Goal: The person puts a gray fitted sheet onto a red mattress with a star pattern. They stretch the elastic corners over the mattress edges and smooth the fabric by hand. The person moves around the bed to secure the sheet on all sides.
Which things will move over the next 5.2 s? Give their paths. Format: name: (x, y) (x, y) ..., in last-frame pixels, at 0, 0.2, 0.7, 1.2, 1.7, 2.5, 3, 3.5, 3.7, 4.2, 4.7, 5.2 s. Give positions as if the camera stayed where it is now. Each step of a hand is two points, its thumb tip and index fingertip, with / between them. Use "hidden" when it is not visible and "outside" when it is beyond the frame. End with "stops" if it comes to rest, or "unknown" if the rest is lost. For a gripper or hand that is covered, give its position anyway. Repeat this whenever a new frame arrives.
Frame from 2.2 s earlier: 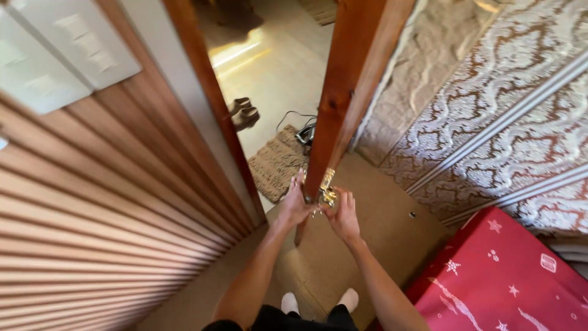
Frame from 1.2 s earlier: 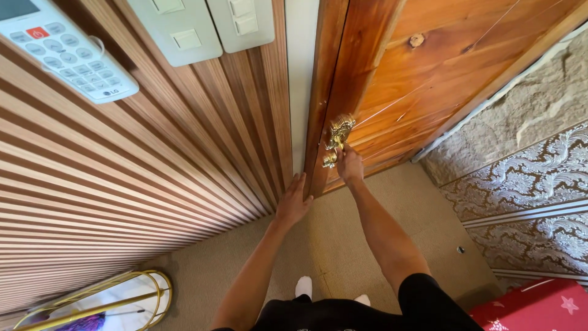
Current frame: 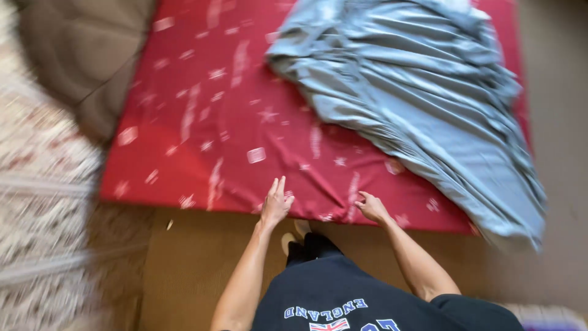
red star-patterned mattress: (266, 106) (266, 106) (266, 106) (266, 106) (266, 106) (266, 106) (266, 106) (266, 106) (352, 28) outside (343, 22) (330, 77)
left hand: (293, 195)/(281, 174) (347, 194)/(344, 169) (464, 221)/(470, 197) (549, 180)/(542, 158) (549, 141)/(527, 126) (536, 29)/(512, 29) (482, 2)/(463, 4) (461, 0)/(443, 1) outside outside (465, 22)/(461, 42) (461, 87)/(465, 112)
right hand: (357, 202)/(359, 190) (392, 219)/(401, 209) (511, 271)/(518, 266) outside outside outside (439, 7)/outside outside outside outside (424, 47)/(410, 50) (385, 38)/(367, 28)

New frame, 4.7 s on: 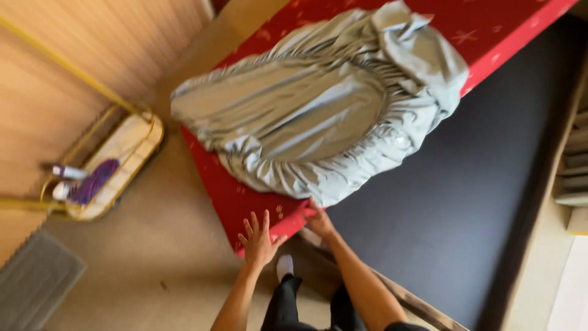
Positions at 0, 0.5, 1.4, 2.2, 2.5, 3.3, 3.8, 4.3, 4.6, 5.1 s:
red star-patterned mattress: (340, 83) (299, 67) (266, 37) (258, 24) outside outside outside outside (83, 16) outside
gray fitted sheet: (326, 106) (326, 106) (326, 106) (326, 106) (326, 106) outside outside outside outside outside
left hand: (286, 236)/(265, 211) (232, 204)/(212, 202) (213, 170)/(195, 168) (190, 93)/(188, 107) (179, 54)/(157, 21) outside outside outside outside (155, 84)/(158, 80)
right hand: (304, 215)/(309, 198) (326, 161)/(354, 160) (293, 124)/(315, 125) (270, 62)/(300, 62) (239, 13)/(283, 13) outside outside (89, 43)/(89, 32) (155, 55)/(145, 12) (168, 37)/(155, 7)

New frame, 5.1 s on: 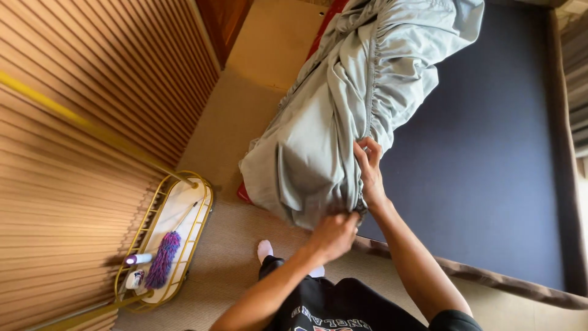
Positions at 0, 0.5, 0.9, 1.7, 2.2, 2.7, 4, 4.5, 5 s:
red star-patterned mattress: (322, 32) (327, 40) (328, 32) (326, 38) (336, 15) (358, 16) (353, 43) stops
gray fitted sheet: (354, 106) (355, 102) (358, 108) (357, 108) (345, 112) (358, 120) (401, 164) stops
left hand: (356, 224)/(355, 218) (318, 122)/(315, 118) (386, 111)/(386, 87) (353, 208)/(357, 168) (376, 201)/(383, 180) (372, 233)/(375, 220) (293, 221)/(290, 193) (214, 160)/(206, 138) (188, 60)/(180, 38)
right hand: (353, 165)/(351, 141) (336, 168)/(359, 140) (360, 158)/(368, 147) (378, 137)/(386, 127) (388, 175)/(392, 163) (394, 154)/(393, 142) (340, 222)/(352, 193) (242, 168)/(250, 147) (249, 82)/(258, 63)

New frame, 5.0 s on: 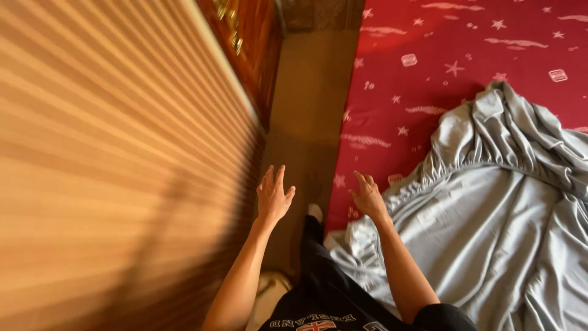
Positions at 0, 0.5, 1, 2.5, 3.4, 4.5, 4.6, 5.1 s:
red star-patterned mattress: (441, 83) (441, 83) (441, 83) (454, 50) (440, 60) (430, 104) (436, 93) outside
gray fitted sheet: (487, 221) (487, 221) (487, 221) (487, 221) (487, 221) (420, 192) (429, 173) (455, 65)
left hand: (293, 188)/(281, 166) (307, 75)/(304, 54) outside outside (420, 26)/(436, 15) (400, 45)/(412, 50) (401, 41)/(414, 49) outside
right hand: (350, 191)/(356, 170) (354, 100)/(366, 83) (354, 22)/(372, 12) (400, 5)/(430, 1) (401, 43)/(417, 42) (455, 147)/(459, 152) (455, 120)/(457, 120) outside

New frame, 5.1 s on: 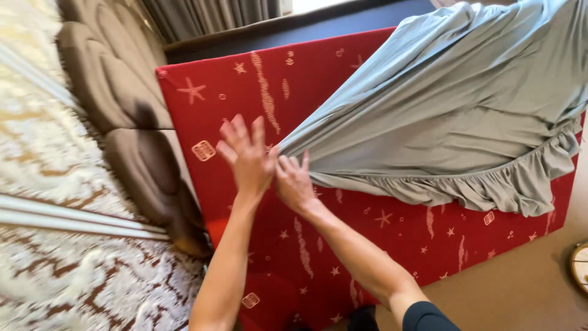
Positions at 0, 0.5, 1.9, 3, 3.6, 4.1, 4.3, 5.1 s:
red star-patterned mattress: (367, 216) (367, 216) (293, 166) (449, 240) (493, 288) (423, 237) (393, 230) (351, 219)
gray fitted sheet: (459, 120) (396, 112) (349, 73) (452, 79) (569, 67) (433, 102) (390, 100) (339, 102)
left hand: (278, 146)/(256, 118) (214, 122)/(221, 98) (215, 71)/(191, 62) (163, 185)/(177, 183) (374, 59)/(383, 24) (279, 47)/(273, 51) (243, 57)/(241, 60) (173, 177)/(143, 160)
right hand: (277, 171)/(273, 155) (251, 206)/(237, 188) (251, 18)/outside (162, 118)/(158, 104) (150, 190)/(161, 184) (165, 201)/(172, 191) (165, 197)/(173, 190) (163, 157)/(171, 162)

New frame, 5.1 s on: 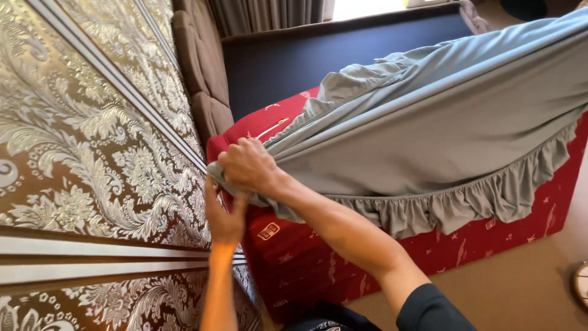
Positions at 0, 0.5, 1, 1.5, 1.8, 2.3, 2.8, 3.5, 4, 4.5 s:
red star-patterned mattress: (413, 246) (361, 262) (367, 261) (435, 260) (430, 264) (540, 265) (561, 256) (504, 204) stops
gray fitted sheet: (423, 138) (394, 142) (394, 145) (416, 149) (419, 161) (360, 184) (379, 167) (352, 120) stops
left hand: (244, 188)/(212, 166) (219, 173)/(208, 153) (224, 177)/(232, 174) (211, 179)/(222, 179) (212, 182)/(224, 181) (193, 168)/(199, 168) (190, 152)/(188, 157) (376, 219)/(371, 197) (547, 279)/(554, 262) (571, 235)/(570, 221)
right hand: (227, 162)/(233, 165) (237, 146)/(239, 143) (238, 121)/(238, 119) (219, 136)/(217, 107) (315, 173)/(322, 150) outside (328, 265)/(329, 252) (389, 254)/(398, 230) (550, 317)/(562, 308) outside

